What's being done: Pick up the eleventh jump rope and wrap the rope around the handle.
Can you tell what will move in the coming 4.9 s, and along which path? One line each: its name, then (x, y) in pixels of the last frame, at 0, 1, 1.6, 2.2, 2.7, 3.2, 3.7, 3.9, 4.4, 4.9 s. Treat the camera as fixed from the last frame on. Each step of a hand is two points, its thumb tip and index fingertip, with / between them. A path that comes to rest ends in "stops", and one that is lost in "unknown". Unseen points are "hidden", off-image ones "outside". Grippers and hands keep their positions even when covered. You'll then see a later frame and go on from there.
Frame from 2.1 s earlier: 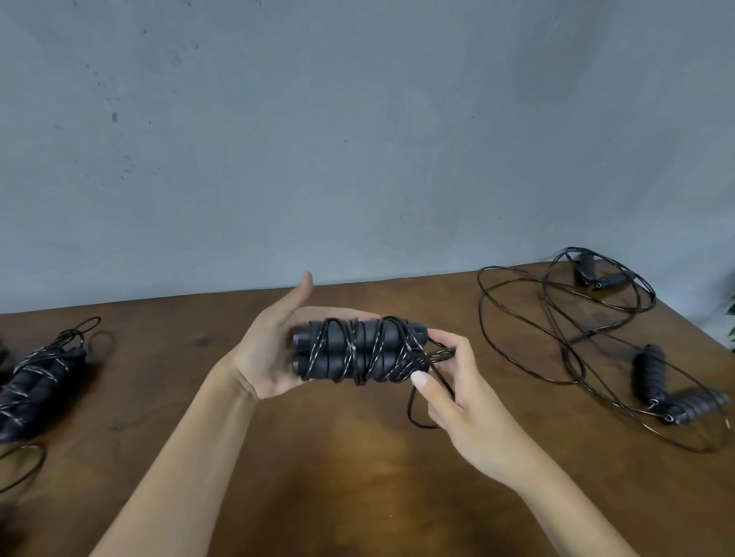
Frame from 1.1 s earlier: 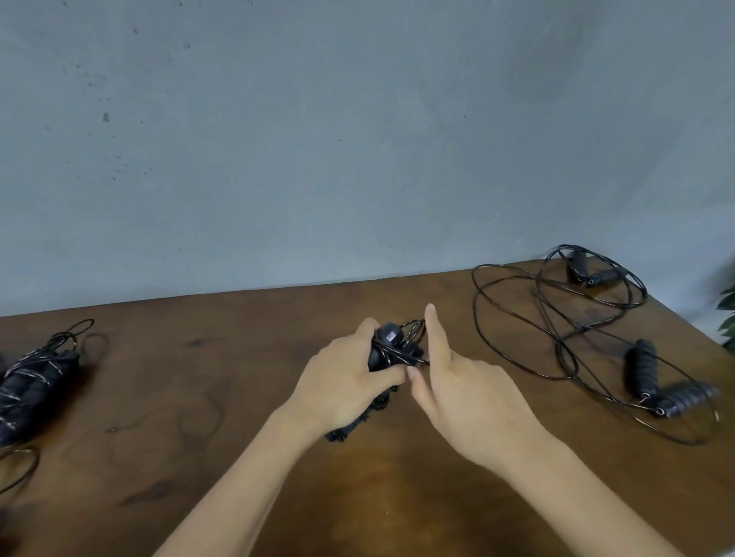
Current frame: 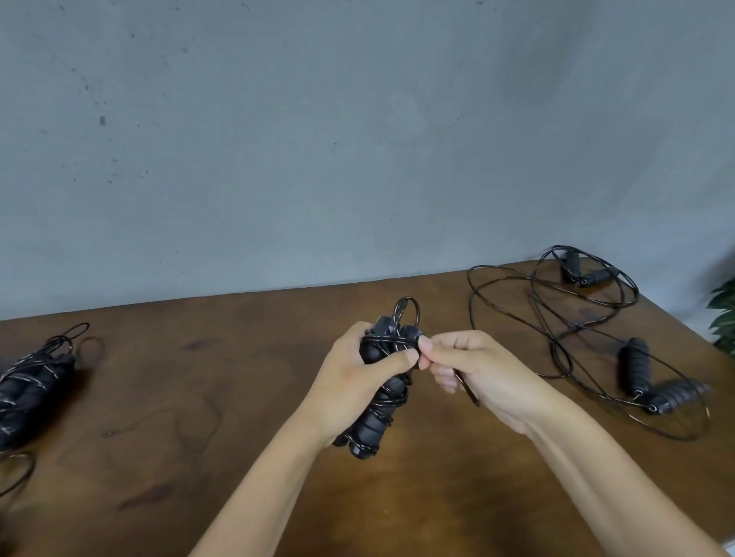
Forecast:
black jump rope with foam handles: (377, 388) (380, 389) (385, 387) (397, 401) (383, 394) (394, 387) (386, 405) (383, 407) (371, 404) (321, 401)
left hand: (414, 352)/(398, 341) (387, 326)/(392, 345) (388, 325)/(393, 345) (397, 335)/(402, 355) (388, 339)/(382, 352) (411, 352)/(396, 356) (415, 367)/(389, 375) (415, 371)/(389, 374) (406, 384)/(378, 381) (348, 354)/(338, 365)
right hand: (418, 339)/(422, 372) (470, 331)/(444, 315) (447, 336)/(449, 302) (464, 314)/(454, 298) (415, 329)/(407, 310) (421, 338)/(443, 346) (416, 348)/(389, 312) (406, 360)/(392, 327) (387, 338)/(393, 354) (386, 289)/(372, 299)

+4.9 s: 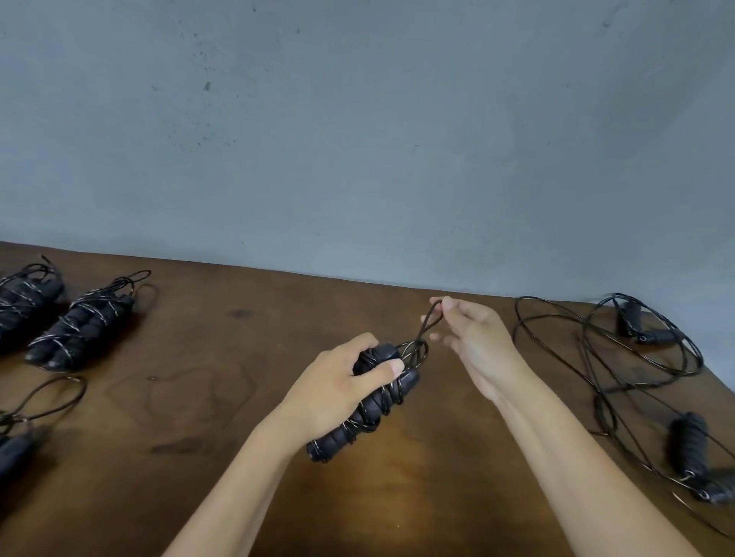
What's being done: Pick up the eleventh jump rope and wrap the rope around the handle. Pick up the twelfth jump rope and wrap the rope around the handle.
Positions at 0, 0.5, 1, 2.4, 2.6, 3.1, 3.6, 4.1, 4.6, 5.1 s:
black jump rope with foam handles: (365, 402) (320, 399) (219, 364) (178, 344) (178, 344) hidden hidden hidden hidden hidden
black jump rope with foam handles: (696, 462) (696, 462) (696, 462) (696, 462) (696, 462) (696, 462) (696, 462) outside outside outside
left hand: (400, 361)/(385, 369) (349, 347)/(335, 367) (260, 342)/(215, 332) (317, 299)/(289, 289) (390, 321)/(367, 313) (559, 393)/(535, 376) (702, 461)/(671, 434) outside/(711, 473) outside/(724, 464) outside
right hand: (445, 303)/(428, 309) (406, 294)/(391, 306) (323, 323)/(312, 317) (403, 336)/(390, 331) (463, 356)/(449, 350) (615, 426)/(599, 413) outside/(723, 452) outside/(732, 450) outside outside

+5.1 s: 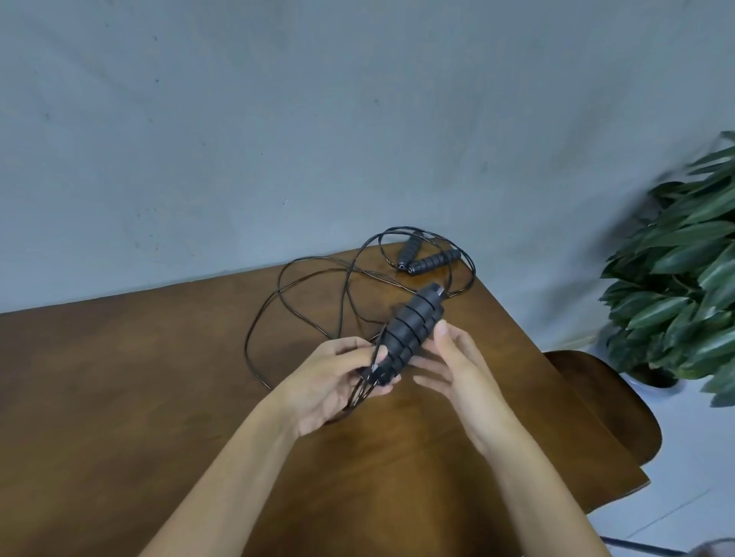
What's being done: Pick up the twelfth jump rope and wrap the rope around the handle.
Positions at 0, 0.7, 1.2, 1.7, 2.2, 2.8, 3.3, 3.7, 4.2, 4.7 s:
black jump rope with foam handles: (408, 333) (458, 290) (428, 108) (345, 217) (323, 255) (325, 272) (332, 274) (325, 269) (238, 230) (259, 262)
left hand: (388, 353)/(386, 359) (271, 271)/(286, 285) (287, 205)/(306, 230) (352, 198)/(361, 208) (335, 280)/(366, 260) (341, 287)/(374, 287) (346, 284)/(375, 293) (352, 290)/(371, 291) (265, 243)/(280, 247) (277, 265)/(297, 280)
right hand: (434, 324)/(427, 322) (437, 259)/(439, 257) (392, 41)/(398, 63) (296, 147)/(323, 192) (312, 190)/(315, 216) (300, 218)/(305, 222) (309, 223)/(314, 227) (305, 212)/(310, 226) (302, 363)/(297, 364) (337, 280)/(333, 288)

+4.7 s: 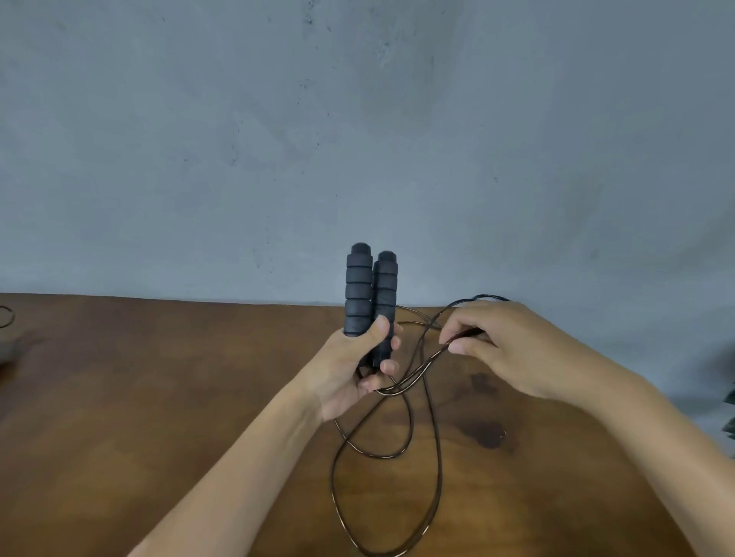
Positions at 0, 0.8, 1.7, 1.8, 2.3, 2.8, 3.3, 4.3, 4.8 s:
black jump rope with foam handles: (371, 308) (460, 370) (428, 335) (412, 334) (364, 341) (370, 354) (372, 349) (253, 371) (199, 342)
left hand: (396, 318)/(403, 333) (479, 412)/(468, 409) (453, 383)/(455, 370) (442, 376)/(446, 359) (399, 361)/(399, 354) (401, 360)/(388, 373) (389, 358)/(384, 370) (239, 420)/(227, 400) (167, 355)/(210, 357)
right hand: (447, 344)/(443, 351) (401, 343)/(407, 310) (454, 332)/(464, 348) (445, 346)/(438, 363) (415, 385)/(430, 406) (411, 409)/(424, 421) (373, 363)/(405, 367) (246, 327)/(246, 340) (237, 345)/(246, 363)

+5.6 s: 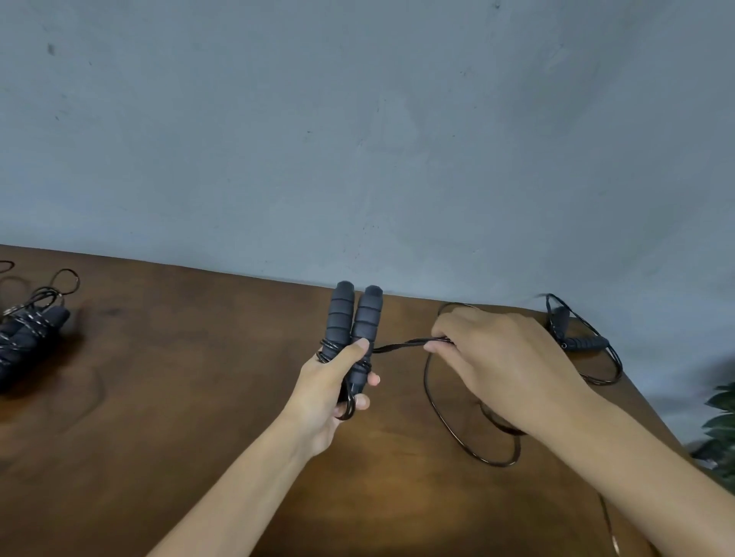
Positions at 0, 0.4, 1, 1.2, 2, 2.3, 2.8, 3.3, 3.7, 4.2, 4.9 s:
black jump rope with foam handles: (350, 342) (361, 349) (405, 366) (409, 371) (372, 341) (374, 344) (362, 348) (380, 361) (394, 384) (368, 358) (345, 352)
left hand: (367, 344)/(366, 347) (377, 357)/(377, 347) (421, 382)/(426, 360) (423, 387)/(422, 356) (385, 352)/(396, 339) (383, 352)/(389, 342) (374, 358)/(378, 344) (392, 368)/(395, 356) (399, 399)/(411, 372) (375, 374)/(387, 355) (358, 360)/(360, 354)
right hand: (430, 341)/(448, 352) (420, 291)/(432, 296) (375, 291)/(394, 282) (371, 300)/(386, 292) (408, 320)/(416, 344) (425, 331)/(406, 337) (439, 330)/(412, 327) (405, 293)/(407, 298) (383, 311)/(384, 303) (423, 312)/(417, 333) (436, 313)/(412, 306)

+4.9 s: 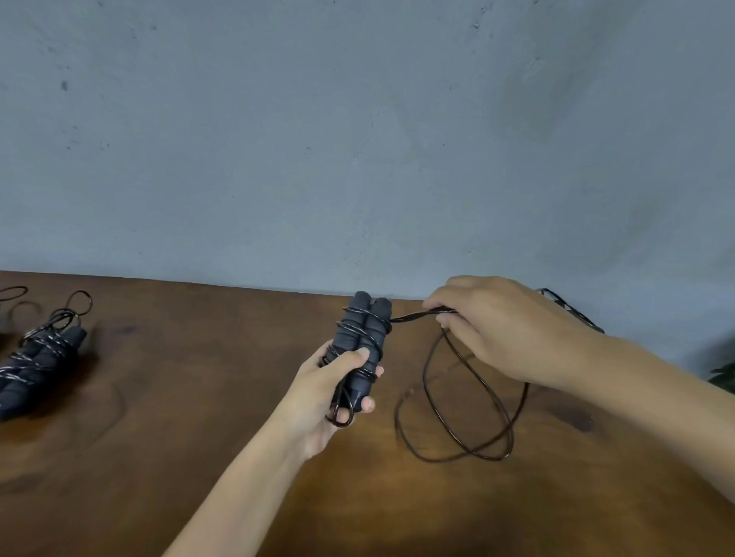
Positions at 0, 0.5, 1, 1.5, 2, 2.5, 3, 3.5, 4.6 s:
black jump rope with foam handles: (358, 350) (399, 372) (438, 390) (432, 372) (432, 367) (389, 303) (350, 303) (354, 307) (381, 304)
left hand: (370, 358)/(371, 353) (407, 383)/(402, 391) (433, 419)/(418, 412) (433, 408)/(407, 342) (427, 399)/(404, 293) (400, 342)/(397, 305) (372, 323)/(358, 307) (382, 328)/(367, 311) (381, 317)/(402, 310)
right hand: (441, 308)/(418, 303) (402, 319)/(400, 319) (400, 372)/(394, 347) (396, 344)/(402, 338) (410, 321)/(408, 331) (415, 317)/(431, 340) (404, 331)/(384, 361) (384, 357)/(368, 376) (425, 336)/(405, 351)

